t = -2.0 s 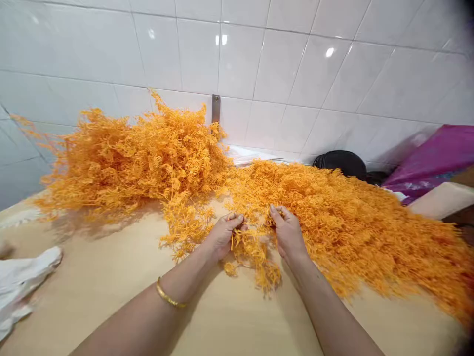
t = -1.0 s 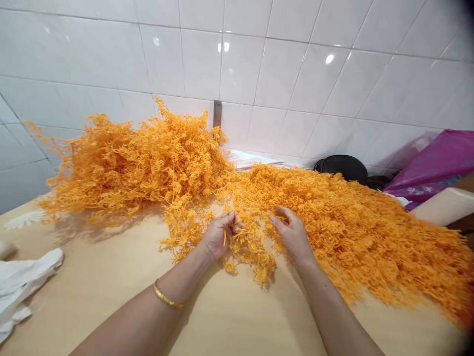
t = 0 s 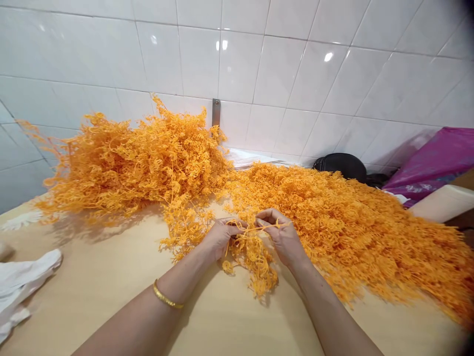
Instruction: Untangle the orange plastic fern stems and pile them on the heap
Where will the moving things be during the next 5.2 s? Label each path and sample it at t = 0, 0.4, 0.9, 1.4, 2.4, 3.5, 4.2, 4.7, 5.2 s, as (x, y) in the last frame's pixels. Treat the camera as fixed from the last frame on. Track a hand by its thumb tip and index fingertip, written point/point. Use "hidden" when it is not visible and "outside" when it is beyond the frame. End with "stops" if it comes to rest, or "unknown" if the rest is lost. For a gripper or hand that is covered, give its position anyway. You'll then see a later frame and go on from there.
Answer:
tangled bunch of orange plastic fern stems: (253, 254) (252, 259) (251, 264) (254, 271) (253, 265) (255, 263) (255, 256) (253, 259) (238, 266)
left hand: (250, 231)/(247, 226) (246, 230)/(246, 225) (252, 234)/(249, 234) (253, 238)/(248, 238) (255, 231)/(249, 231) (251, 230)/(248, 228) (251, 226)/(246, 224) (254, 224)/(248, 220) unknown
right hand: (259, 220)/(258, 219) (254, 224)/(251, 225) (254, 223)/(253, 223) (293, 205)/(297, 208) (271, 207)/(267, 217) (288, 204)/(283, 215) (254, 218)/(258, 228) (258, 211)/(259, 221) (278, 207)/(277, 208)

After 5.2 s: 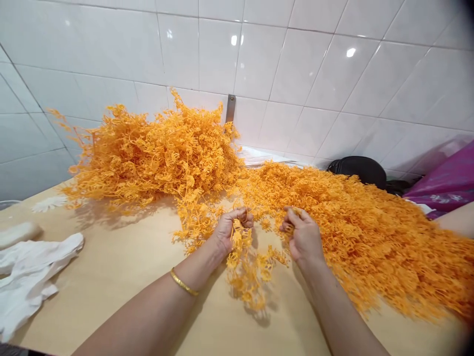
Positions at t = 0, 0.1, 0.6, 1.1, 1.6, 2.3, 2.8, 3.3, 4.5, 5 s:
tangled bunch of orange plastic fern stems: (248, 264) (253, 266) (264, 260) (269, 261) (266, 256) (264, 262) (264, 249) (267, 248) (269, 245) (270, 253)
right hand: (293, 208)/(291, 208) (285, 212)/(284, 206) (287, 215)/(283, 209) (263, 225)/(260, 230) (268, 220)/(266, 224) (282, 210)/(285, 224) (314, 206)/(317, 211) (273, 226)/(265, 216) (276, 223)/(278, 225) (289, 208)/(289, 214)

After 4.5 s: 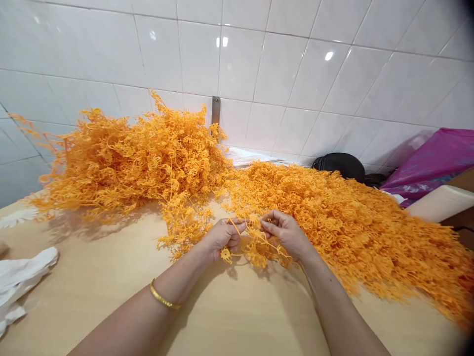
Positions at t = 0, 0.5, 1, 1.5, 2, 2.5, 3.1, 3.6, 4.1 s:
tangled bunch of orange plastic fern stems: (256, 244) (257, 251) (254, 253) (256, 255) (254, 251) (253, 248) (256, 246) (249, 250) (249, 255)
left hand: (249, 225)/(242, 227) (256, 227)/(250, 226) (253, 226)/(248, 227) (258, 231)/(256, 234) (245, 220)/(237, 225) (238, 216)/(233, 222) (246, 225)/(246, 219) (245, 214)/(245, 222) (250, 217)/(244, 224)
right hand: (261, 222)/(264, 224) (274, 206)/(275, 212) (307, 203)/(306, 204) (259, 216)/(262, 226) (298, 201)/(296, 209) (258, 223)/(257, 215) (264, 214)/(266, 216) (251, 229)/(249, 227) (259, 216)/(258, 215)

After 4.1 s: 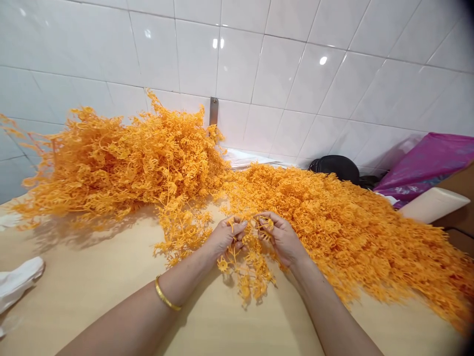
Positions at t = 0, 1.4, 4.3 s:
tangled bunch of orange plastic fern stems: (250, 261) (245, 273) (255, 274)
left hand: (250, 222)/(244, 228) (244, 216)/(241, 224) (262, 230)/(256, 241)
right hand: (260, 220)/(258, 219) (240, 242)/(245, 254) (286, 207)/(282, 221)

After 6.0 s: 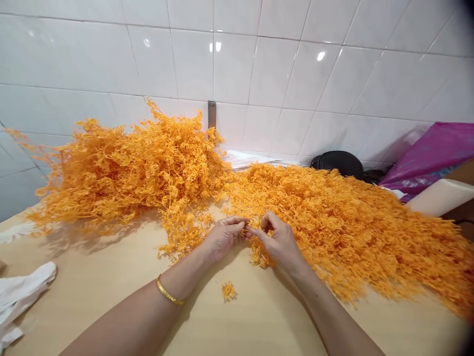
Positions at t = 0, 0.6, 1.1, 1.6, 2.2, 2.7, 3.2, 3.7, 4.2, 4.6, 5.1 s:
tangled bunch of orange plastic fern stems: (256, 244) (254, 245) (257, 247) (257, 254) (257, 260) (263, 253) (259, 253) (258, 239) (246, 232) (242, 234) (251, 232)
left hand: (246, 224)/(247, 220) (249, 230)/(247, 221) (249, 231)/(246, 225) (256, 234)/(251, 229) (257, 235)/(258, 230) (259, 235)/(251, 229) (258, 235)/(253, 237) (242, 220)/(242, 224) (235, 210)/(244, 220) (244, 222)/(241, 223) (250, 226)/(248, 224)
right hand: (255, 227)/(265, 233) (254, 233)/(254, 222) (260, 222)/(255, 218) (254, 225)/(248, 223) (252, 234)/(245, 230) (258, 225)/(255, 221) (258, 223)/(256, 225) (282, 210)/(277, 210) (257, 228)/(250, 221) (239, 241)/(237, 227) (256, 227)/(254, 226)

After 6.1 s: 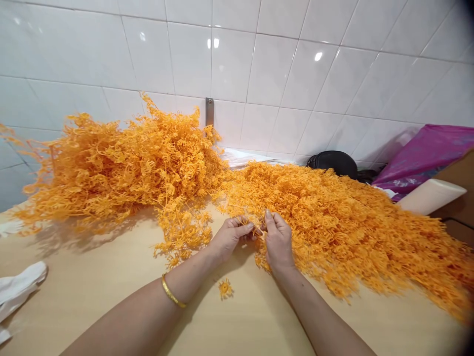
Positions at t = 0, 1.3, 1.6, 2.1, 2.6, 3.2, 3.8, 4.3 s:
tangled bunch of orange plastic fern stems: (256, 234) (246, 236) (249, 236) (251, 236) (250, 235) (256, 238) (256, 235) (233, 223)
left hand: (256, 226)/(253, 229) (237, 216)/(241, 222) (249, 226)/(244, 222) (254, 230)/(249, 230) (255, 236)/(248, 235) (257, 236)/(244, 238) (260, 231)/(248, 231) (241, 220)/(234, 222)
right hand: (268, 213)/(267, 227) (250, 227)/(248, 224) (253, 219)/(252, 222) (255, 220)/(258, 222) (252, 220)/(251, 224) (282, 207)/(282, 207) (268, 210)/(271, 222) (299, 203)/(299, 201)

